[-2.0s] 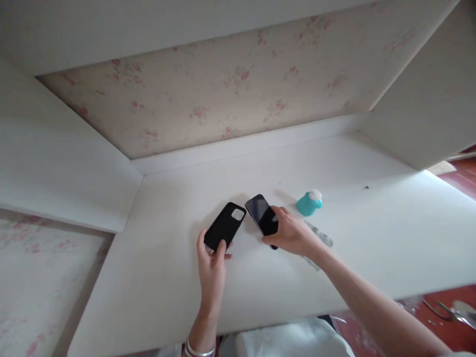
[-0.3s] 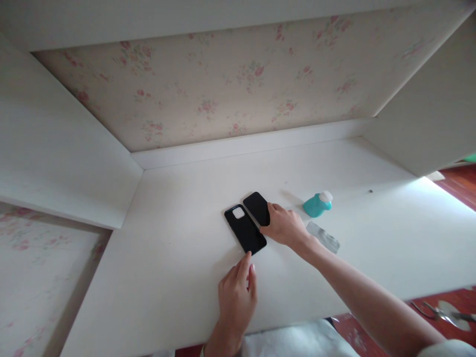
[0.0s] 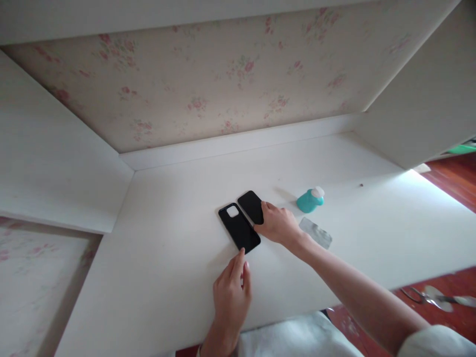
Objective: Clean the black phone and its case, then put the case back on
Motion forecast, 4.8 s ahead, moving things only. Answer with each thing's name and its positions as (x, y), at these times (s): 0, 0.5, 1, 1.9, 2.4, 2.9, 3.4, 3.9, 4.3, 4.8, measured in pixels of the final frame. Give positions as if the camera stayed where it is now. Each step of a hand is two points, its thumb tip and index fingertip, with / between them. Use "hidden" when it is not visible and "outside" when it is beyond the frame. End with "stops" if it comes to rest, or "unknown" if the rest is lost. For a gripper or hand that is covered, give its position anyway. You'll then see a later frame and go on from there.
teal bottle with white cap: (309, 200) (309, 200) (309, 200) (313, 222) (283, 276) (288, 278) (286, 276) (287, 274) (292, 268) (329, 218)
light grey cleaning cloth: (315, 235) (315, 235) (315, 235) (294, 257) (264, 264) (266, 267) (265, 268) (264, 269) (263, 270) (267, 278)
left hand: (244, 267)/(245, 251) (246, 265)/(244, 249) (282, 271)/(286, 265) (270, 233)/(274, 244) (251, 250)/(254, 247) (254, 250)/(259, 245) (255, 251)/(257, 244) (253, 253)/(256, 246) (252, 253)/(255, 247) (254, 262)/(257, 255)
right hand: (258, 224)/(262, 211) (257, 225)/(263, 207) (298, 217)/(293, 210) (309, 217)/(304, 198) (277, 284)/(267, 241) (280, 284)/(270, 253) (280, 280)/(268, 253) (280, 279)/(269, 251) (284, 270)/(284, 233) (317, 215)/(329, 203)

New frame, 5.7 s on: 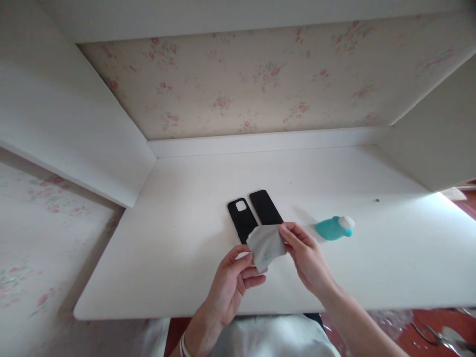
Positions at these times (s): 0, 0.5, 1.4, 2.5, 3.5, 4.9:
black phone case with white crosses: (243, 220) (243, 220) (233, 237) (234, 242) (247, 267) (235, 248)
light grey cleaning cloth: (266, 245) (245, 236) (240, 262) (235, 263) (250, 236) (238, 280)
left hand: (254, 256)/(250, 251) (228, 253)/(227, 251) (219, 239)/(248, 236) (220, 242)/(247, 239) (231, 251)/(254, 254) (219, 241)/(251, 240)
right hand: (283, 227)/(281, 235) (243, 252)/(241, 244) (252, 294)/(233, 293) (238, 323)/(228, 283) (256, 246)/(246, 224) (247, 321)/(232, 294)

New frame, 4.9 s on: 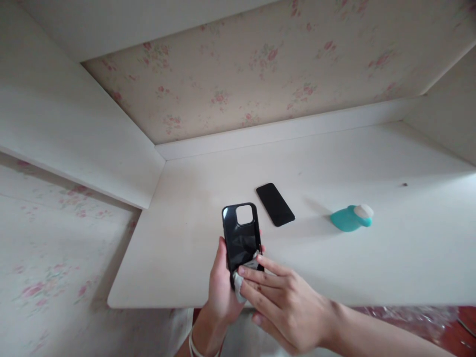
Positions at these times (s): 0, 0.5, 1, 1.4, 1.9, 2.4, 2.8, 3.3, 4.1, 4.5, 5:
black phone case with white crosses: (243, 243) (243, 246) (241, 238) (254, 254) (255, 258) (246, 241) (239, 237) (253, 246) (273, 260) (277, 263) (252, 246)
light grey cleaning cloth: (245, 275) (247, 249) (248, 251) (254, 222) (255, 225) (249, 257) (258, 253) (261, 216) (279, 215) (283, 216) (282, 238)
left hand: (225, 237)/(256, 235) (228, 241)/(253, 235) (228, 243)/(246, 234) (243, 248)/(255, 231) (242, 246)/(260, 236) (233, 238)/(261, 239) (223, 234)/(252, 230) (239, 240)/(256, 229) (263, 252)/(267, 230) (271, 258)/(271, 234) (250, 236)/(245, 223)
right hand: (254, 313)/(239, 288) (256, 274)/(245, 252) (250, 291)/(244, 250) (259, 249)/(254, 217) (256, 262)/(246, 224) (256, 310)/(237, 265) (265, 285)/(248, 263) (257, 250)/(254, 216) (274, 232)/(266, 220) (278, 225)/(273, 223) (294, 251)/(293, 250)

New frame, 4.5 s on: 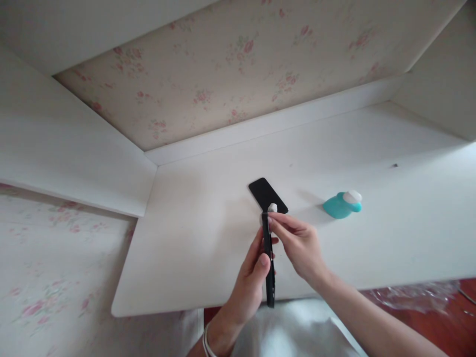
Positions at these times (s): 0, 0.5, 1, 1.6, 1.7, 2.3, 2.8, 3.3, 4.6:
black phone case with white crosses: (269, 258) (245, 244) (244, 237) (257, 246) (262, 247) (269, 270) (241, 231) (233, 220) (264, 251)
light grey cleaning cloth: (272, 210) (268, 234) (271, 256) (275, 241) (276, 233) (264, 228) (255, 225) (251, 245) hidden
left hand: (262, 254)/(263, 230) (240, 234)/(237, 221) (246, 242)/(228, 218) (260, 249)/(249, 229) (262, 251)/(253, 231) (275, 265)/(273, 248) (243, 230)/(239, 218) (230, 222)/(229, 217) (260, 250)/(255, 224)
right hand: (266, 220)/(263, 219) (281, 246)/(279, 245) (277, 280)/(277, 259) (279, 258)/(275, 232) (279, 252)/(276, 225) (266, 237)/(241, 228) (270, 257)/(257, 234) (264, 290)/(252, 264) (264, 211)/(258, 207)

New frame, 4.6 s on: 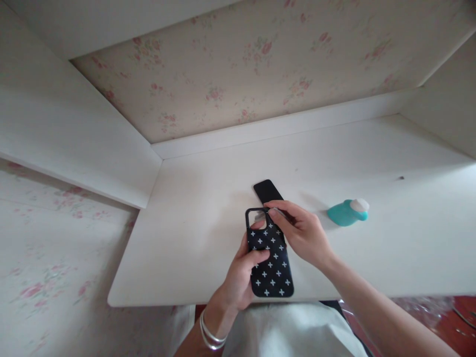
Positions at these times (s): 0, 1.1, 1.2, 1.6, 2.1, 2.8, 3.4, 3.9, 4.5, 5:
black phone case with white crosses: (269, 252) (254, 245) (252, 244) (249, 243) (254, 243) (258, 254) (259, 252) (256, 253) (255, 261) (261, 249)
light grey cleaning cloth: hidden (244, 238) (247, 258) (253, 272) (248, 260) (250, 232) (250, 250) (256, 267) (270, 224) (254, 268)
right hand: (272, 212)/(265, 207) (252, 281)/(237, 277) (253, 310)/(241, 306) (266, 325)/(251, 315) (252, 305)/(235, 290) (251, 282)/(238, 250) (259, 297)/(239, 272) (268, 311)/(248, 289) (271, 264)/(259, 238) (262, 308)/(242, 286)

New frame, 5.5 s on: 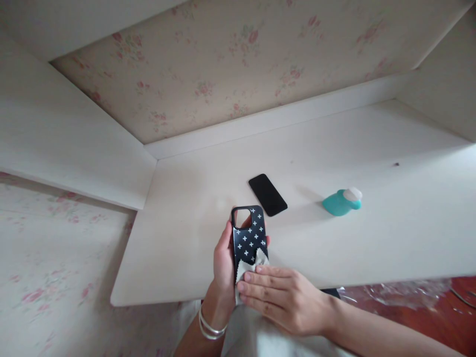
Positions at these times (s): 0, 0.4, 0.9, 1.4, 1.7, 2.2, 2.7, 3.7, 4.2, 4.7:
black phone case with white crosses: (250, 243) (240, 235) (231, 207) (231, 206) (231, 206) (229, 212) stops
black smartphone: (268, 194) (268, 194) (268, 194) (268, 194) (268, 194) (268, 194) (268, 194) (268, 194) (266, 192) (254, 213)
light grey cleaning cloth: (250, 270) (269, 261) (285, 254) (294, 248) (293, 244) (286, 243) (284, 239) (300, 180) (279, 177) (270, 196)
left hand: (232, 220)/(253, 216) (230, 211)/(239, 203) (242, 204)/(236, 192) (244, 200)/(235, 189) (250, 201)/(246, 194) (274, 231)/(279, 233) (274, 232)/(275, 234) (257, 234)/(260, 227) (253, 237)/(257, 232) (230, 209)/(253, 200)
right hand: (262, 310)/(242, 298) (275, 256)/(262, 243) (284, 251)/(277, 233) (301, 238)/(289, 216) (298, 233)/(289, 214) (288, 232)/(277, 219) (292, 232)/(282, 235) (274, 209)/(292, 184) (265, 201)/(278, 175) (254, 230)/(277, 191)

